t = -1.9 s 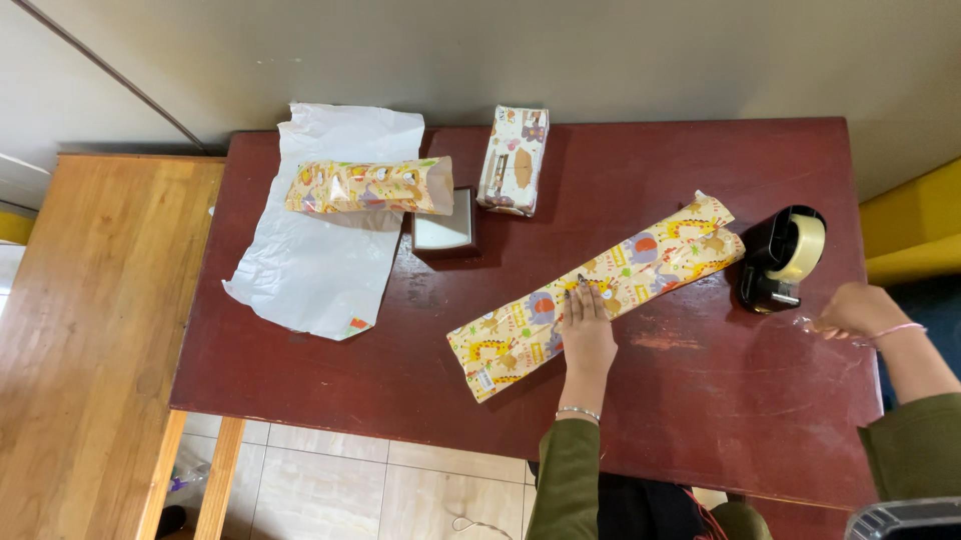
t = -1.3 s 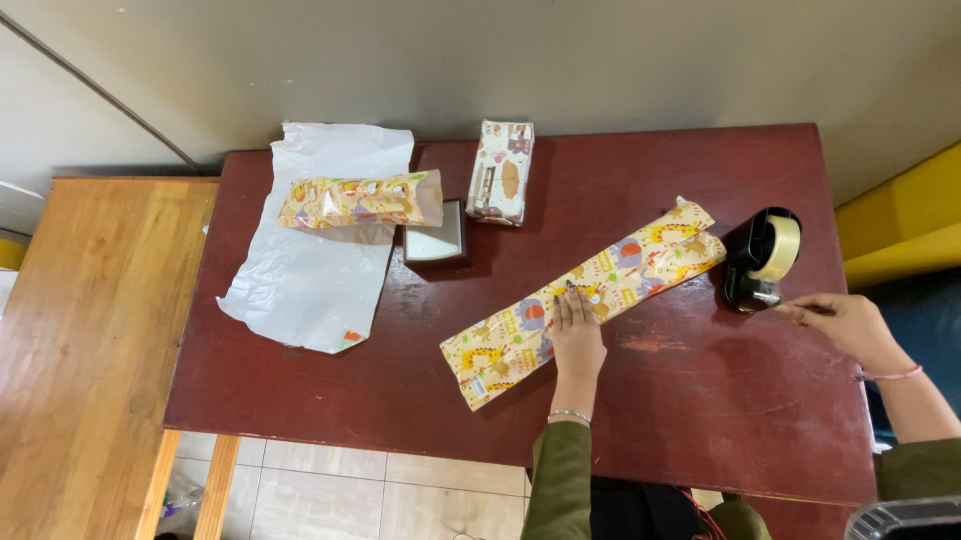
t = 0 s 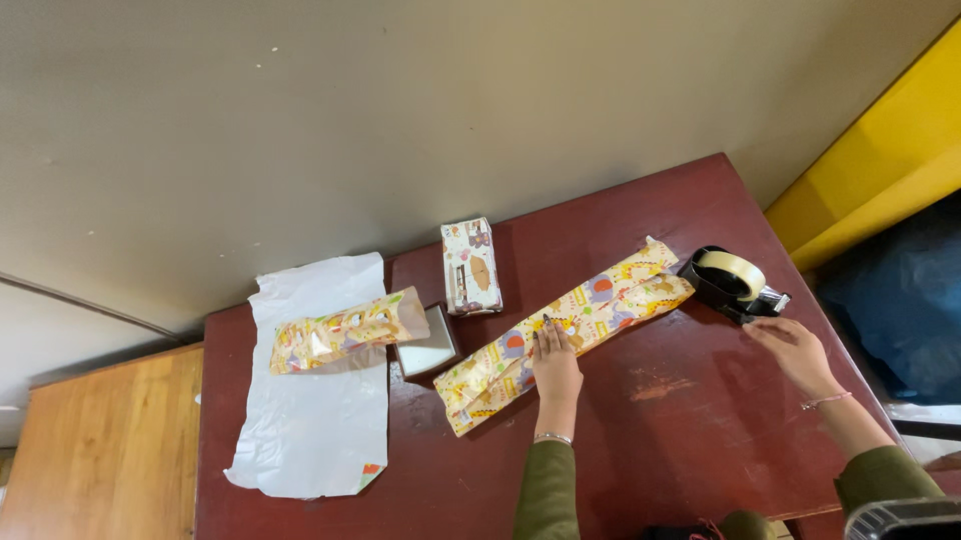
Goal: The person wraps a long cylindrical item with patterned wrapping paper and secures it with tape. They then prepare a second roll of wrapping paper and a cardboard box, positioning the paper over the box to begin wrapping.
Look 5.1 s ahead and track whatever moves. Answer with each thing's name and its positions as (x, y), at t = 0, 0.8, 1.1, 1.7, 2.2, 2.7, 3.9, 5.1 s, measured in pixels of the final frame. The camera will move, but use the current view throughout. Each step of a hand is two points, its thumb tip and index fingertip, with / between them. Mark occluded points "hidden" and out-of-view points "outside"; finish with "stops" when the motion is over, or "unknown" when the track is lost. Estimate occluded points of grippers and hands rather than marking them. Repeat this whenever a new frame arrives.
black tape dispenser: (731, 285) (722, 279) (722, 273) (687, 264) stops
left hand: (565, 359)/(554, 323) (568, 351)/(560, 320) (570, 348)/(562, 316) (571, 346)/(563, 314) (575, 352)/(569, 327) (527, 362)/(524, 347) (476, 356)/(483, 344) (512, 342)/(515, 333)
right hand: (751, 328)/(752, 324) (729, 291)/(729, 298) (730, 290)/(731, 318) (616, 328)/(622, 300) (611, 327)/(587, 298) (607, 329)/(586, 298) (610, 329)/(585, 297) (605, 335)/(584, 298)

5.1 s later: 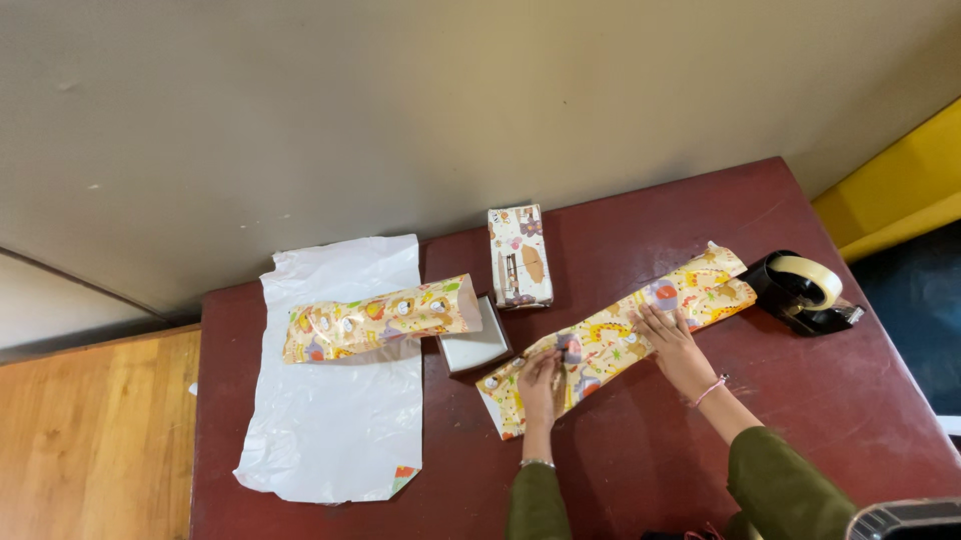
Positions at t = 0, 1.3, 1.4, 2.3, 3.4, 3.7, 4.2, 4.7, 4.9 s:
left hand: (553, 359)/(555, 349) (550, 368)/(533, 353) (540, 375)/(519, 359) (557, 406)/(534, 374) (562, 407)/(563, 397) (521, 435)/(527, 424) (504, 441)/(509, 430) stops
right hand: (653, 352)/(634, 313) (628, 372)/(624, 311) stops

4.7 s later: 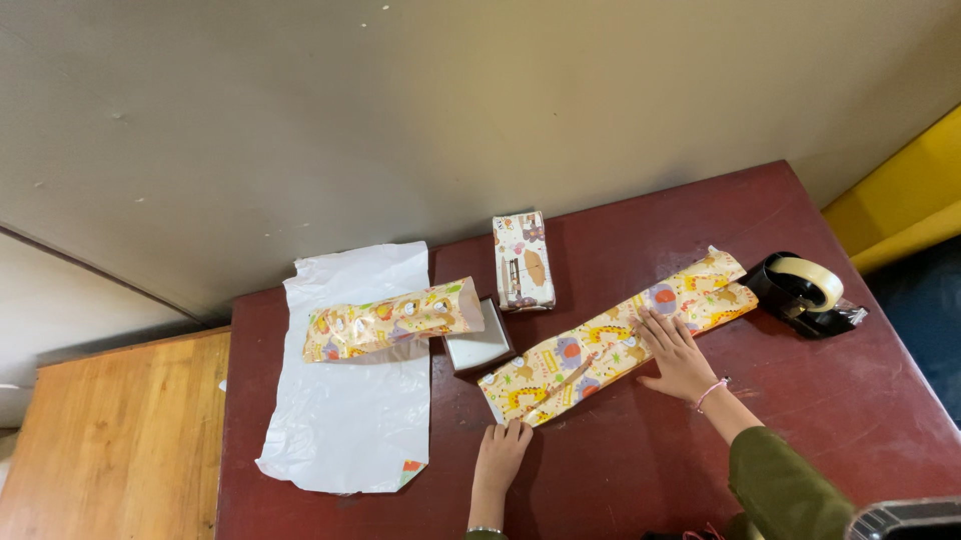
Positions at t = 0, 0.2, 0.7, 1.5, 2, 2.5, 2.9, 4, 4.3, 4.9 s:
long package in yellow animal-print paper: (619, 341) (622, 343) (611, 373) (591, 371) (593, 362) (630, 365) (779, 390) stops
left hand: (515, 440)/(521, 425) (515, 439)/(520, 425) (490, 424)/(479, 412) (594, 374)/(589, 347) (585, 366)/(580, 347) (594, 370)/(585, 344) (655, 392)/(633, 357) outside outside outside
right hand: (639, 382)/(633, 317) (639, 379)/(638, 321) (618, 393)/(611, 353) (647, 356)/(658, 332) (672, 381)/(680, 350) (771, 426)/(789, 391) (843, 504)/(877, 472) outside outside outside

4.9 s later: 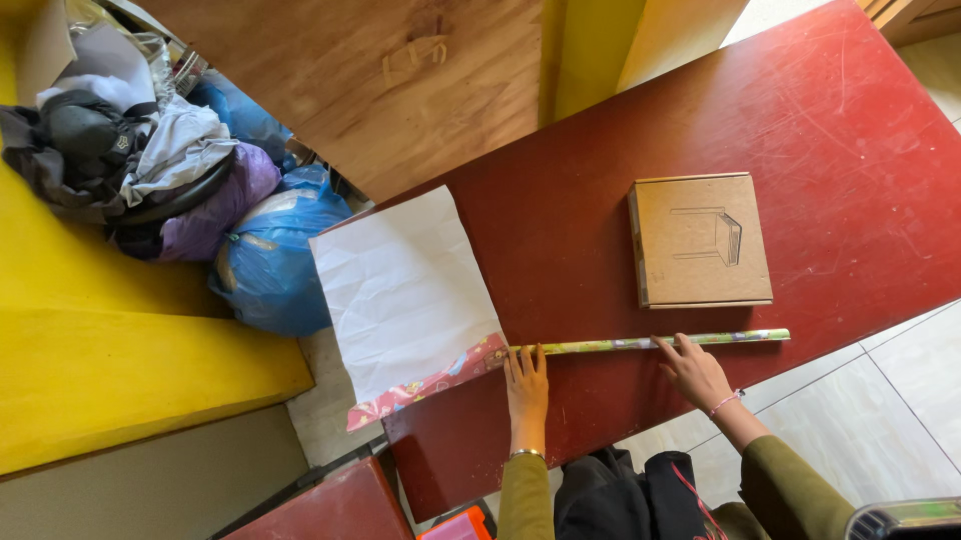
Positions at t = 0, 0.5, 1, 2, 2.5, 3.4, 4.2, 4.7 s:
green wrapping paper roll: (649, 343) (668, 354) (719, 345) (548, 381) (487, 395) (518, 356) (480, 388) (417, 483)
left hand: (538, 372)/(537, 346) (567, 368)/(570, 354) (615, 362)/(596, 350) (449, 448)/(437, 456) (434, 468)/(417, 483) (479, 402)/(477, 411) (432, 449)/(433, 470) outside
right hand: (664, 367)/(657, 337) (666, 360)/(666, 342) (697, 340)/(718, 340) (558, 368)/(565, 357) (475, 383)/(493, 377) (513, 348)/(520, 343) (488, 367)/(494, 349) (421, 408)/(404, 406)

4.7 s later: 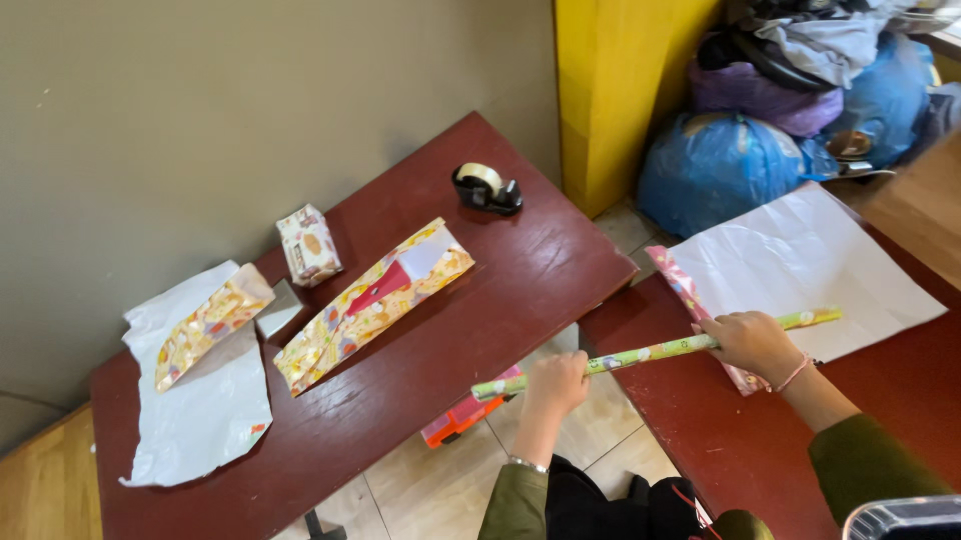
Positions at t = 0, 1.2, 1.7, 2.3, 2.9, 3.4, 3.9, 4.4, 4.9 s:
green wrapping paper roll: (658, 353) (382, 346) (366, 326) (380, 328) (339, 320) (356, 336) (352, 336) (398, 296) (469, 265)
small clear tape roll: hidden hidden hidden hidden hidden (480, 263) (425, 237) (440, 243) (440, 243)
left hand: (584, 366)/(578, 368) (345, 363)/(344, 364) (328, 340)/(328, 341) (338, 340)/(337, 344) (319, 361)/(307, 362) (344, 359)/(341, 374) (345, 365)/(341, 378) (378, 334)/(373, 347) (435, 311)/(432, 315)
right hand: (708, 345)/(705, 330) (470, 274)/(463, 268) (450, 275)/(449, 264) (469, 273)/(463, 263) (482, 261)/(479, 247) (454, 263)/(458, 256) (417, 231)/(419, 221) (407, 299)/(407, 291) (465, 300)/(462, 287)

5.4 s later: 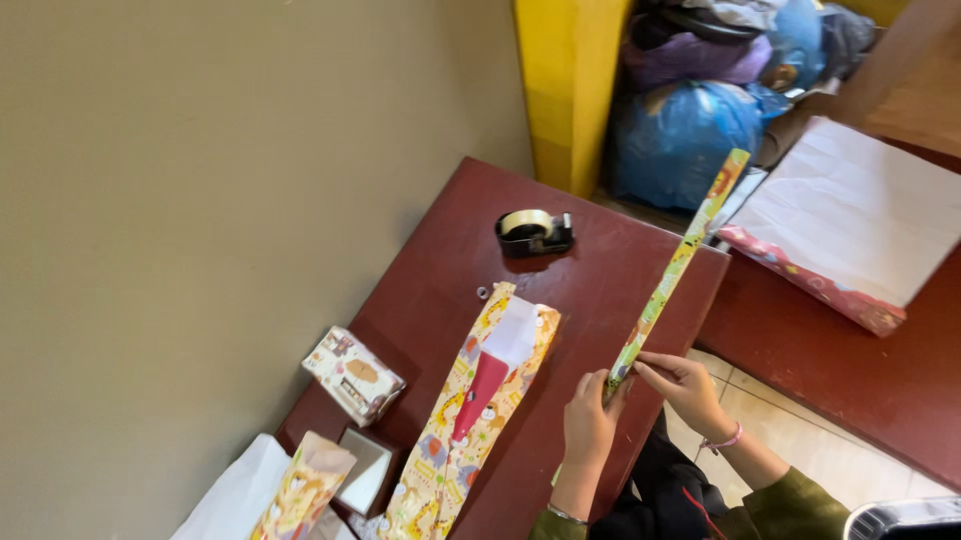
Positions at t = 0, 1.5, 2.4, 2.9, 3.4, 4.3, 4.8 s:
green wrapping paper roll: (661, 297) outside (952, 378) (887, 351) (880, 327) outside outside
pink wrapping paper sheet with white back: (848, 222) (848, 222) (848, 222) (848, 222) (860, 247) (958, 259) (955, 268)
left hand: (626, 382)/(610, 374) outside (874, 448)/(840, 442) (842, 366)/(871, 336) (850, 344)/(854, 333) (956, 308)/(943, 301) outside/(952, 322)
right hand: (645, 371)/(637, 356) outside outside outside outside outside outside

